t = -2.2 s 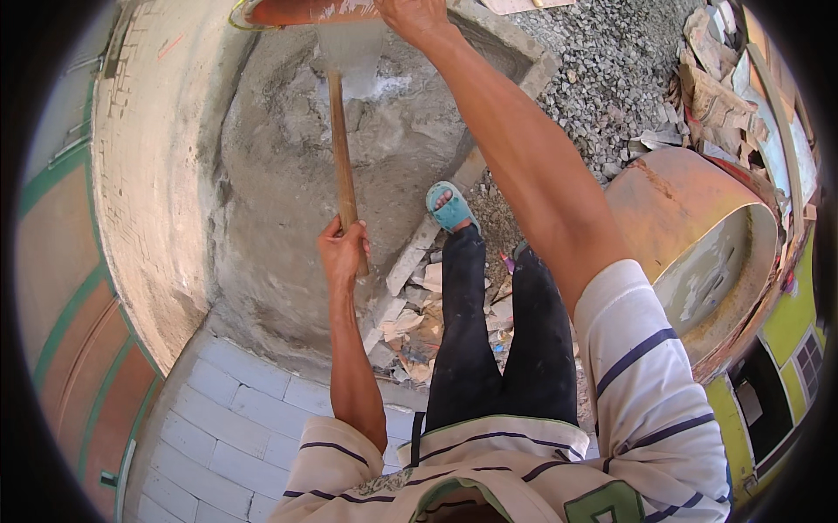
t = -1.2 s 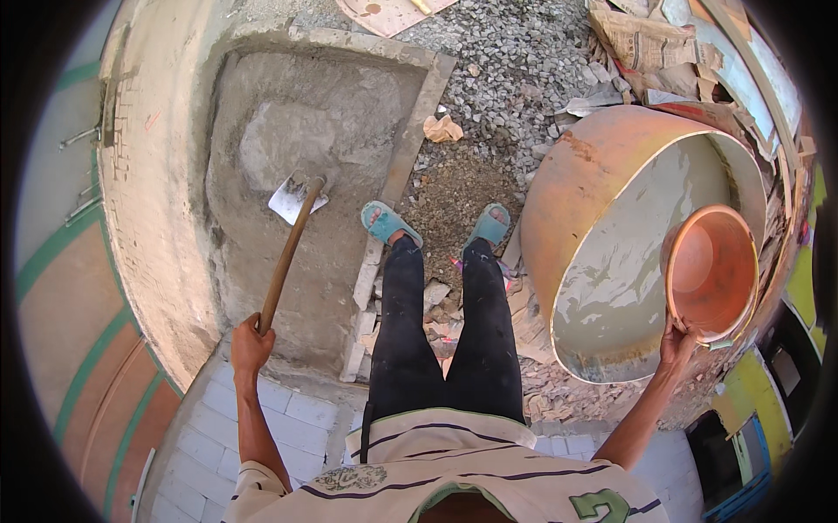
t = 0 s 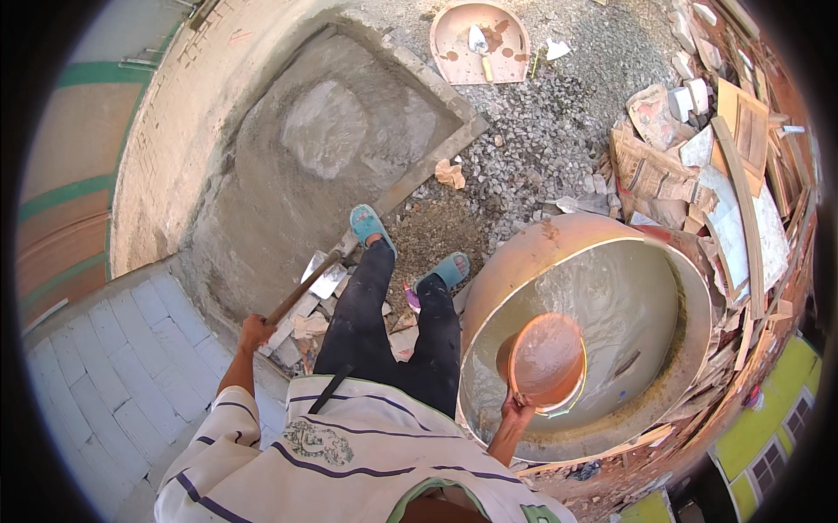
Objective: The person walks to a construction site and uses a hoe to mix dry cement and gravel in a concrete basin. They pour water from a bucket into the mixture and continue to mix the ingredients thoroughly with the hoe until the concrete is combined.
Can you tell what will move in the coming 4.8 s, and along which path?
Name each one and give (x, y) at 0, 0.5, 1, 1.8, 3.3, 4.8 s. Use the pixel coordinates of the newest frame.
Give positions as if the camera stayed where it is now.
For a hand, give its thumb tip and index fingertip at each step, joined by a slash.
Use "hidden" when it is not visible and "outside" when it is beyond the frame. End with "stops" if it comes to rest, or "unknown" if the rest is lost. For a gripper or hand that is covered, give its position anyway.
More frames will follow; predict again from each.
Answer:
wooden-handled hoe: (302, 288) (306, 300) (309, 291) (321, 287) (296, 299) (275, 273)
orange plastic bucket: (545, 361) (565, 356) (431, 208) (359, 155) (320, 11) (523, 106)
left hand: (269, 328)/(265, 328) (289, 336)/(287, 339) (302, 335)/(303, 336) (321, 323)/(321, 327) (287, 357)/(282, 346) (256, 312)/(256, 310)
right hand: (524, 395)/(526, 385) (542, 410)/(544, 396) (458, 275)/(459, 264) (384, 181)/(394, 174) outside (583, 173)/(579, 174)

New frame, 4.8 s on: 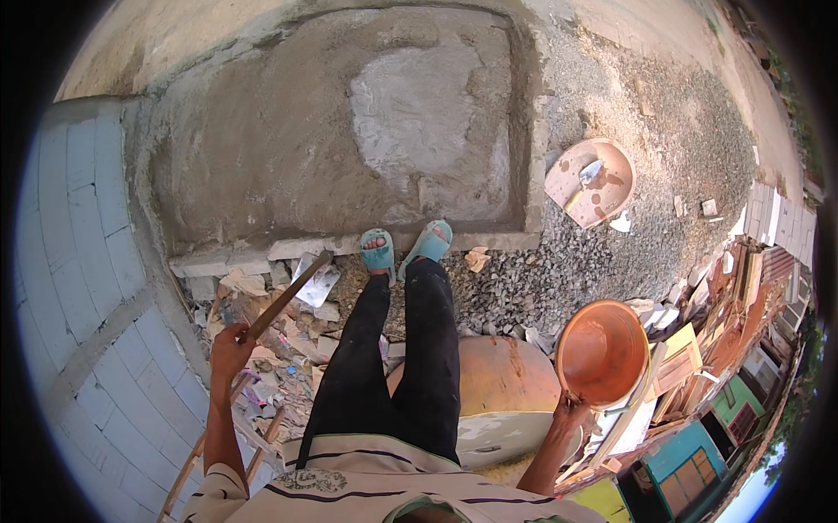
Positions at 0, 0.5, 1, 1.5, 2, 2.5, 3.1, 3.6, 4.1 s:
wooden-handled hoe: (287, 295) (313, 297) (335, 317) (338, 322) (330, 322) (335, 322) (303, 341) (305, 316) (293, 280)
orange plastic bucket: (602, 354) (518, 455) (443, 426) (439, 425) (444, 426) (452, 424) (533, 427) stops
left hand: (251, 339)/(245, 328) (266, 323)/(261, 308) (315, 333)/(308, 323) (304, 339)/(294, 331) (299, 340)/(290, 333) (308, 332)/(299, 329) (315, 360)/(312, 353) (301, 347)/(293, 341) (277, 297)/(274, 294)
right hand: (585, 395)/(581, 390) (496, 470)/(492, 465) (456, 451)/(449, 453) (437, 446)/(432, 449) (449, 439)/(441, 441) (449, 439)/(444, 441) (517, 413)/(518, 409) (546, 355)/(544, 352) (589, 302)/(584, 300)

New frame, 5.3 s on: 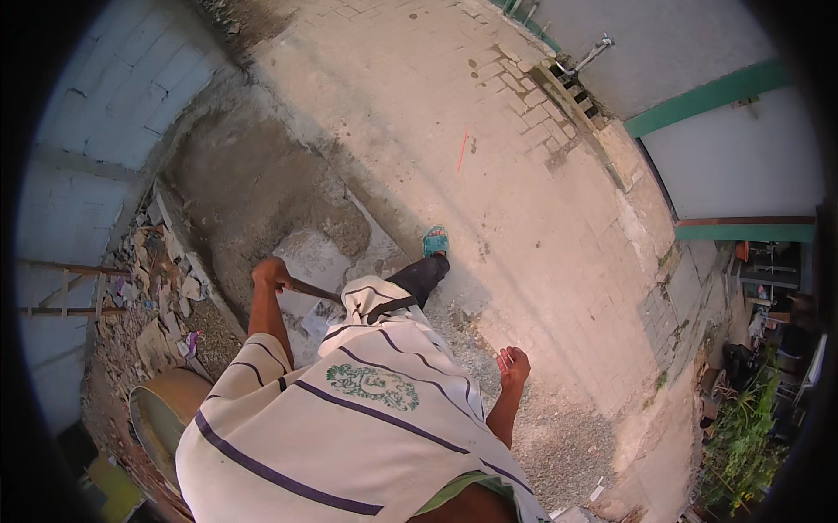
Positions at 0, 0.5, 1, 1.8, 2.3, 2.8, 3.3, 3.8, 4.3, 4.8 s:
wooden-handled hoe: (314, 293) (337, 199) (380, 139) (341, 168) (279, 142) (254, 128) (285, 144) (299, 154) (320, 168) (285, 135)
left hand: (288, 286)/(283, 284) (321, 239)/(315, 246) (425, 168)/(413, 180) (425, 187)/(423, 199) (318, 133)/(323, 144) (283, 121)/(288, 128) (315, 138)/(319, 145) (335, 156)/(337, 163) (378, 174)/(379, 180) (332, 135)/(334, 142)
right hand: (517, 351)/(515, 348) (548, 179)/(546, 180) (398, 136)/(409, 155) (345, 187)/(352, 186) (385, 101)/(411, 105) (339, 91)/(351, 95) (371, 110)/(394, 108) (313, 140)/(328, 149) (333, 182)/(338, 177) (292, 146)/(295, 142)

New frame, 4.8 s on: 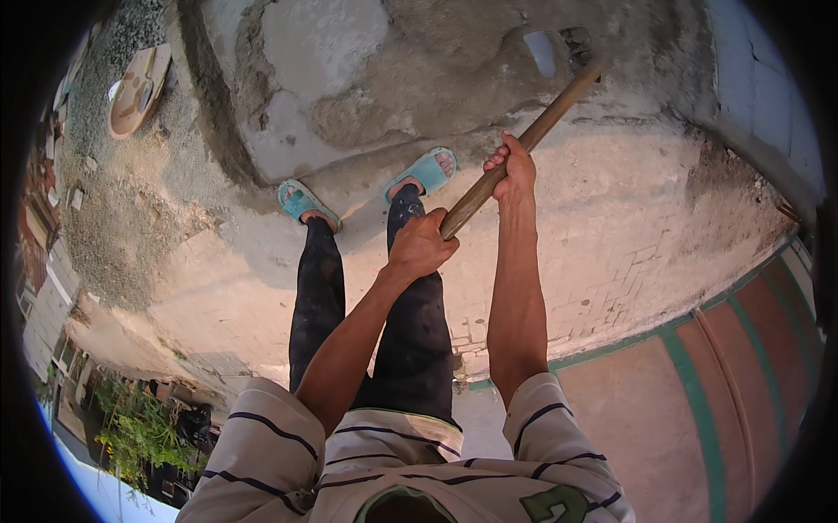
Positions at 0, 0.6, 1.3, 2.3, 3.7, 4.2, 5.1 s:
wooden-handled hoe: (526, 143) (347, 185) (310, 171) (305, 147) (233, 168) (284, 119) (180, 126)
left hand: (447, 239)/(437, 229) (304, 308)/(298, 301) (272, 271)/(268, 260) (251, 242)/(245, 229) (174, 243)/(176, 234) (213, 221)/(214, 208) (127, 213)/(127, 202)
right hand: (499, 135)/(504, 143) (322, 202)/(329, 209) (303, 203)/(323, 200) (321, 249)/(360, 245) (238, 168)/(240, 175) (285, 122)/(287, 130) (179, 128)/(181, 135)

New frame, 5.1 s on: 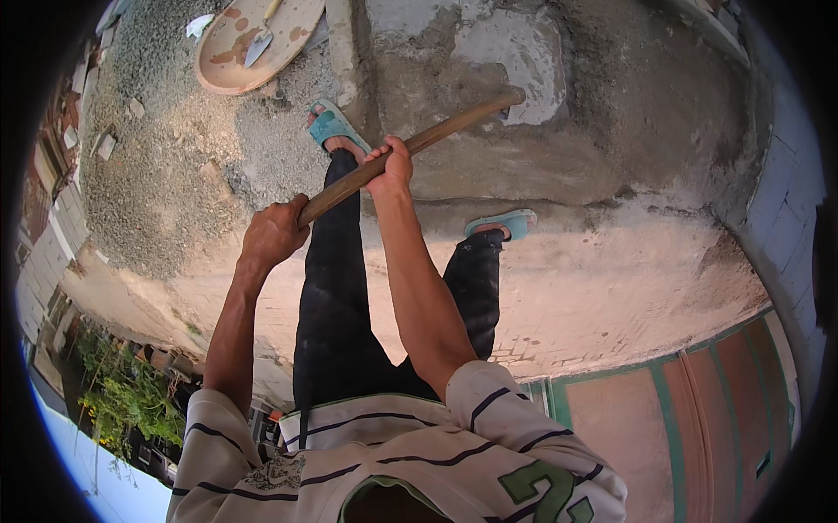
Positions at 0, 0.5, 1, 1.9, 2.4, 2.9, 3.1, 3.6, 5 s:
wooden-handled hoe: (416, 143) (641, 203) (546, 138) (518, 53) (566, 14) outside outside (494, 7) (408, 5)
left hand: (305, 226)/(304, 210) (549, 277)/(543, 255) (450, 201)/(447, 184) (445, 105)/(441, 91) (504, 26)/(505, 18) (445, 51)/(443, 37) (499, 29)/(497, 18) (419, 84)/(419, 67) (345, 67)/(341, 51)
right hand: (389, 134)/(391, 144) (617, 190)/(617, 196) (525, 131)/(527, 137) (527, 44)/(530, 51) (583, 7)/(587, 12) outside outside (490, 4)/(495, 8) outside

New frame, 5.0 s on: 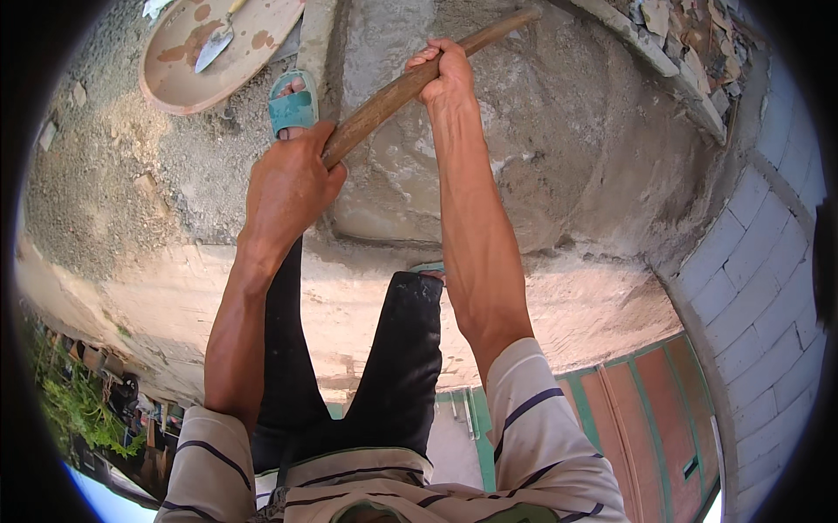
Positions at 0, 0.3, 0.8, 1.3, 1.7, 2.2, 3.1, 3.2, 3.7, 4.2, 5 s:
wooden-handled hoe: (426, 75) (476, 108) (569, 196) (489, 201) (575, 221) (449, 217) (389, 141) (400, 145) (565, 240) (488, 265) (544, 285)
left hand: (335, 166)/(331, 136) (358, 220)/(355, 187) (505, 240)/(505, 221) (393, 315)/(393, 284) (489, 283)/(486, 264) (377, 300)/(373, 279) (312, 262)/(304, 229) (315, 274)/(307, 243) (466, 295)/(464, 278) (421, 324)/(417, 309) (470, 326)/(473, 310)
right hand: (433, 40)/(438, 48) (465, 87)/(470, 95) (570, 172)/(572, 180) (472, 185)/(476, 192) (560, 202)/(562, 210) (444, 181)/(449, 189) (384, 117)/(390, 123) (386, 126)/(393, 133) (551, 222)/(551, 229) (481, 243)/(483, 251) (532, 269)/(533, 275)

